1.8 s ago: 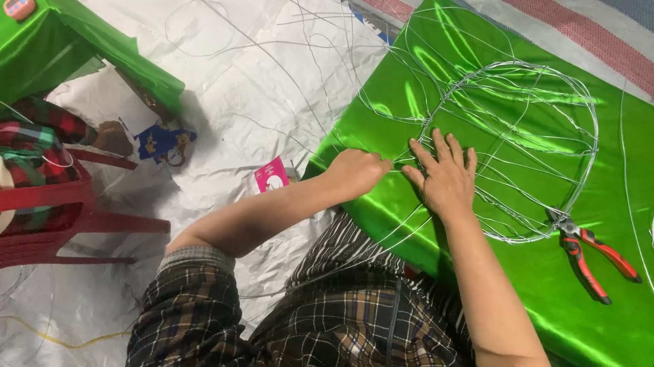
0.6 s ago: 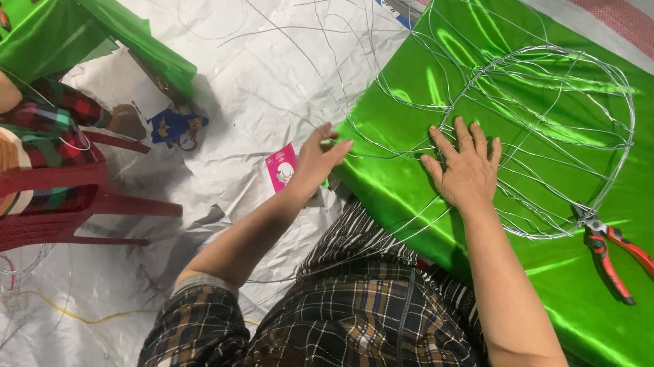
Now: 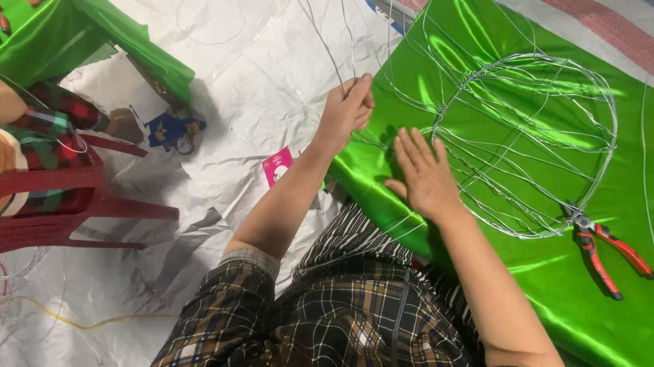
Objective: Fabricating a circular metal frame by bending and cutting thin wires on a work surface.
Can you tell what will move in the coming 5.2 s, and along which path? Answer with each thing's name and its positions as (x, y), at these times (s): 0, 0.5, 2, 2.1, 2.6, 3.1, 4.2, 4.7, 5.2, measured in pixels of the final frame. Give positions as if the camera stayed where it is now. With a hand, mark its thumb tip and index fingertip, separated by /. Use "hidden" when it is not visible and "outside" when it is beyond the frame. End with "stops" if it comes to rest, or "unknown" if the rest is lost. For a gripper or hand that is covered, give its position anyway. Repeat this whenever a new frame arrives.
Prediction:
circular wire frame: (524, 145) (529, 146) (544, 142) (542, 141) (536, 134) (546, 134) (534, 187) (532, 175) (508, 161)
left hand: (364, 77)/(375, 103) (414, 78)/(417, 96) (353, 101)/(366, 116) (349, 90)/(372, 114) (396, 80)/(416, 102) (421, 104)/(434, 120) (336, 43)/(361, 60) outside (438, 173)/(425, 133)
right hand: (383, 181)/(394, 140) (368, 192)/(386, 143) (388, 168)/(396, 143) (374, 172)/(414, 132) (356, 189)/(399, 139) (357, 194)/(388, 143) (464, 271)/(485, 234) (416, 209)/(455, 191) (458, 193)/(498, 165)

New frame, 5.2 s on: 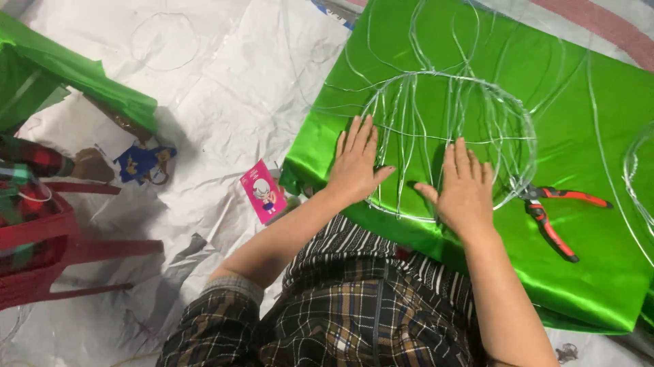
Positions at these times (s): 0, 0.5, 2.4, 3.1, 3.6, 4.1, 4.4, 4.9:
long thin wire strand: (605, 163) (593, 158) (479, 149) (237, 57) (202, 117) (173, 107) (210, 86) (204, 95)
left hand: (393, 166)/(375, 129) (382, 164)/(366, 129) (382, 172)/(372, 148) (377, 159)/(354, 144) (330, 123)/(337, 126) (343, 118)/(349, 128) stops
right hand: (415, 182)/(449, 148) (608, 174)/(617, 171) (585, 89)/(576, 75) (316, 103)/(308, 109) (352, 175)/(379, 120) (401, 216)/(393, 173) (404, 217)/(395, 178) (400, 217)/(396, 178)

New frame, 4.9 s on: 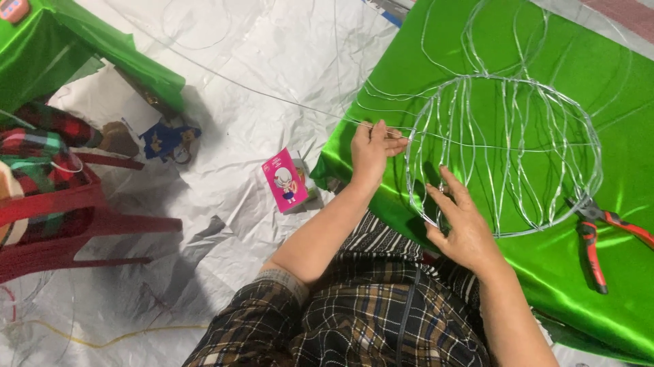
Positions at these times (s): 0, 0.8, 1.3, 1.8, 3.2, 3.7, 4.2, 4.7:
red-handled pliers: (600, 224) (602, 223) (605, 242) (633, 322) (477, 204) (486, 206) (489, 203) (498, 207)
long thin wire strand: (250, 90) (264, 106) (262, 105) (235, 100) (282, 129) (246, 144) (293, 91) (243, 132)
left hand: (377, 122)/(382, 129) (353, 120)/(356, 126) (367, 125)/(369, 127) (388, 124)/(390, 131) (422, 150)/(422, 157) (429, 146)/(429, 153) (430, 152)/(432, 154) (417, 164)/(419, 162)
right hand: (428, 227)/(427, 188) (555, 235)/(598, 214) (610, 249)/(616, 255) outside/(631, 264) (480, 236)/(461, 187) (480, 230)/(464, 193) (487, 233)/(467, 198) (497, 237)/(477, 207)

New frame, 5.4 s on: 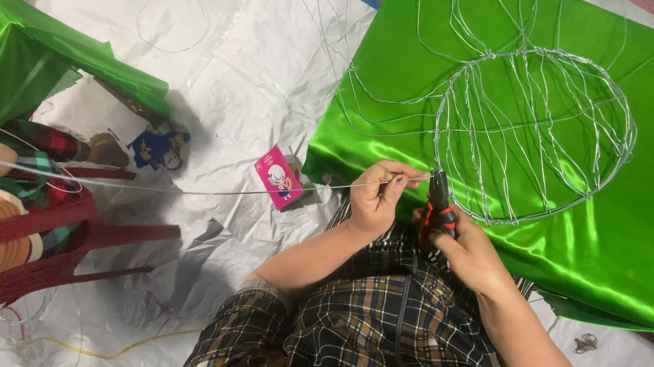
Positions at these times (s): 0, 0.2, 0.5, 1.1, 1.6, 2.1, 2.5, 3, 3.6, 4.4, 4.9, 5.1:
red-handled pliers: (439, 211) (442, 210) (446, 210) (450, 204) (450, 192) (473, 193) (519, 207) (467, 209) (426, 184) (435, 182) stops
long thin wire strand: (204, 193) (204, 205) (205, 225) (206, 273) (208, 234) (270, 87) (305, 67) (256, 94) (261, 90) (262, 91) (248, 95) (248, 101)
left hand: (405, 172)/(406, 186) (408, 173)/(407, 186) (410, 175)/(414, 184) (414, 181)/(406, 197) (417, 172)/(410, 190) (408, 163)/(410, 153) (413, 149)/(415, 139) (417, 145)/(420, 134) (412, 138)/(417, 132) (405, 136)/(411, 130) stops
right hand: (423, 236)/(422, 209) (433, 236)/(426, 212) (437, 231)/(441, 199) (453, 222)/(461, 185) (470, 202)/(473, 175) (490, 218)/(486, 169) (509, 227)/(518, 182) (463, 243)/(452, 195) (425, 207)/(409, 183) (436, 191)/(423, 176) (437, 206)/(420, 175) (435, 206)/(419, 175)

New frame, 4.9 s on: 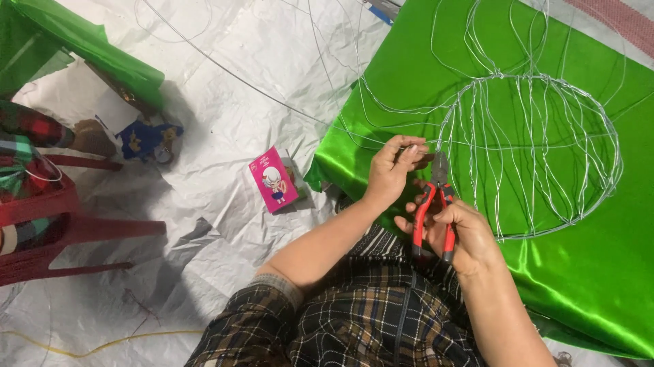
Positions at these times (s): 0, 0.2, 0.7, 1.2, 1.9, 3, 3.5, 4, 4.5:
circular wire frame: (529, 157) (529, 157) (529, 157) (529, 157) (529, 157) (569, 177) (569, 170) stops
red-handled pliers: (437, 196) (436, 196) (434, 193) (441, 192) (442, 192) (475, 243) (464, 247) (436, 226) (432, 220)
long thin wire strand: (261, 92) (260, 98) (256, 103) (258, 98) (254, 110) (326, 99) (238, 200) (278, 129) (265, 125)
left hand: (412, 145)/(420, 139) (414, 146)/(421, 141) (420, 147)/(425, 141) (415, 146)/(424, 142) (417, 148)/(425, 143) (463, 206)/(472, 200) (446, 186)/(457, 185) (434, 178)/(444, 175) (431, 176)/(440, 172)
right hand: (440, 220)/(424, 188) (439, 220)/(423, 188) (437, 223)/(423, 193) (446, 216)/(426, 184) (449, 212)/(428, 182) (474, 260)/(464, 251) (469, 262)/(445, 241) (437, 248)/(431, 228) (427, 241)/(434, 221)

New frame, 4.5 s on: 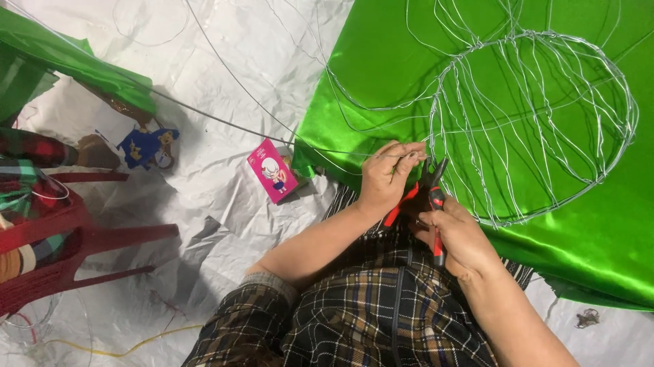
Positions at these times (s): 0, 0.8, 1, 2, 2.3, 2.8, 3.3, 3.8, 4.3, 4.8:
red-handled pliers: (426, 196) (425, 192) (425, 190) (427, 193) (427, 192) (427, 191) (454, 223) (572, 211) (581, 214) (398, 176)
long thin wire strand: (235, 126) (241, 115) (247, 108) (300, 83) (295, 80) (255, 110) (254, 90) (236, 113) (244, 167) (213, 157)
left hand: (414, 151)/(423, 145) (412, 151)/(423, 145) (412, 151)/(423, 145) (420, 151)/(426, 153) (423, 153)/(428, 153) (421, 155)/(429, 155) (403, 140)/(409, 133) (321, 126)/(327, 121) (244, 148)/(261, 147) (255, 138)/(274, 141)
right hand: (421, 218)/(430, 196) (421, 218)/(433, 189) (417, 216)/(431, 186) (421, 211)/(427, 190) (422, 213)/(431, 188) (421, 209)/(428, 183) (470, 256)/(453, 209) (564, 239)/(571, 202) (584, 232)/(594, 184) (390, 187)/(376, 157)

